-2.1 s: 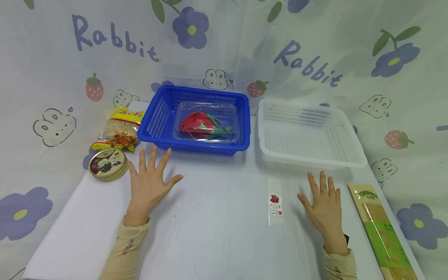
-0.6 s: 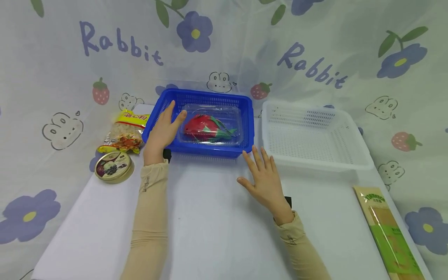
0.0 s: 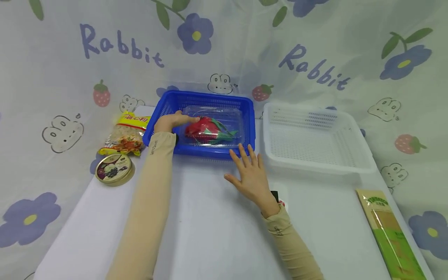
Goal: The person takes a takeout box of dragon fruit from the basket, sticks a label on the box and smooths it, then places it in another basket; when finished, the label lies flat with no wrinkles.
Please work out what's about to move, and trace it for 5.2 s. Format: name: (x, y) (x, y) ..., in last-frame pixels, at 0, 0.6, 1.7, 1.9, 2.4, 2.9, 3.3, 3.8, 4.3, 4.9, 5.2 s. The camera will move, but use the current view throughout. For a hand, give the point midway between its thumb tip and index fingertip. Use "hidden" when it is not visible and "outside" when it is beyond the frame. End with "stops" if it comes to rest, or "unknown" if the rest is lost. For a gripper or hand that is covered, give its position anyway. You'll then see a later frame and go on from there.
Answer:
clear takeout box of dragon fruit: (211, 127) (214, 127) (215, 120) (215, 118) (210, 120) (208, 119) (213, 124) (227, 148) (228, 174) (233, 199) (234, 203)
left hand: (183, 113) (186, 115) (190, 108) (192, 106) (182, 108) (172, 110) (175, 116) (184, 145) (187, 174) (198, 198) (199, 202)

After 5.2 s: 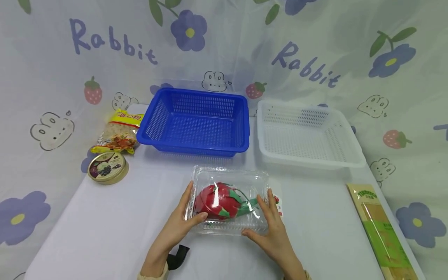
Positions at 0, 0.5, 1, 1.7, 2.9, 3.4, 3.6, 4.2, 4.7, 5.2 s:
white and red fruit label: (277, 205) (277, 205) (277, 205) (277, 205) (277, 203) (286, 197) (285, 195) (271, 198) (245, 214) (244, 216)
white label backing paper: (276, 198) (276, 198) (276, 198) (276, 198) (277, 199) (285, 194) (286, 190) (272, 192) (247, 203) (247, 198)
right hand: (247, 219) (248, 220) (248, 219) (281, 190) (277, 198) (286, 190) (285, 188) (272, 188) (244, 203) (242, 206)

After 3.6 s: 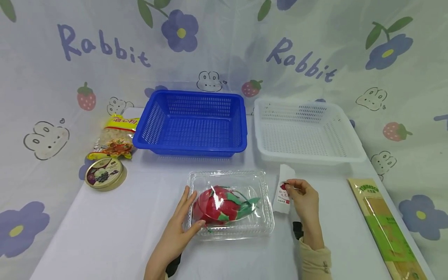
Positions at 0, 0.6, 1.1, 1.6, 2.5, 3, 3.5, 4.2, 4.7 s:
white and red fruit label: (284, 194) (269, 198) (242, 217) (242, 218) (255, 238) (242, 225) (239, 219) (240, 212) (235, 206)
white label backing paper: (285, 189) (269, 194) (242, 207) (241, 202) (290, 192) (286, 208) (283, 207) stops
left hand: (196, 208) (197, 206) (224, 205) (233, 214) (244, 235) (230, 222) (228, 217) (228, 210) (226, 207)
right hand: (285, 186) (270, 187) (241, 205) (239, 207) (295, 185) (289, 195) (284, 204) (251, 202) (236, 211)

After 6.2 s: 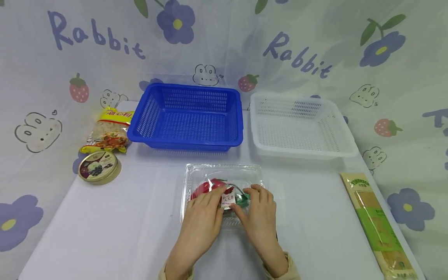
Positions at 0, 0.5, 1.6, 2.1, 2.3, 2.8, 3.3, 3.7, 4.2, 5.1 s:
clear takeout box of dragon fruit: (224, 197) (224, 197) (225, 195) (224, 197) (225, 197) (232, 190) (255, 164) (286, 133) (301, 117) (304, 115)
white and red fruit label: (228, 198) (227, 196) (226, 197) (225, 199) (225, 197) (234, 189) (256, 159) (285, 125) (300, 106) (305, 101)
left hand: (220, 200) (222, 197) (206, 199) (198, 218) (198, 217) (207, 212) (227, 186) (257, 147) (276, 121) (287, 108)
right hand: (234, 202) (228, 205) (240, 197) (243, 213) (243, 219) (253, 213) (283, 186) (310, 153) (328, 127) (326, 134)

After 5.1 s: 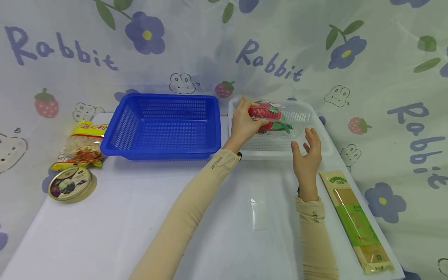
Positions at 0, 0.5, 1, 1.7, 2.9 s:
clear takeout box of dragon fruit: (275, 119) (281, 118) (283, 117) (285, 120) (281, 131)
white and red fruit label: (277, 105) hidden hidden hidden (285, 126)
left hand: (260, 113) (266, 111) (271, 108) (273, 113) (264, 134)
right hand: (298, 136) (292, 150) stops

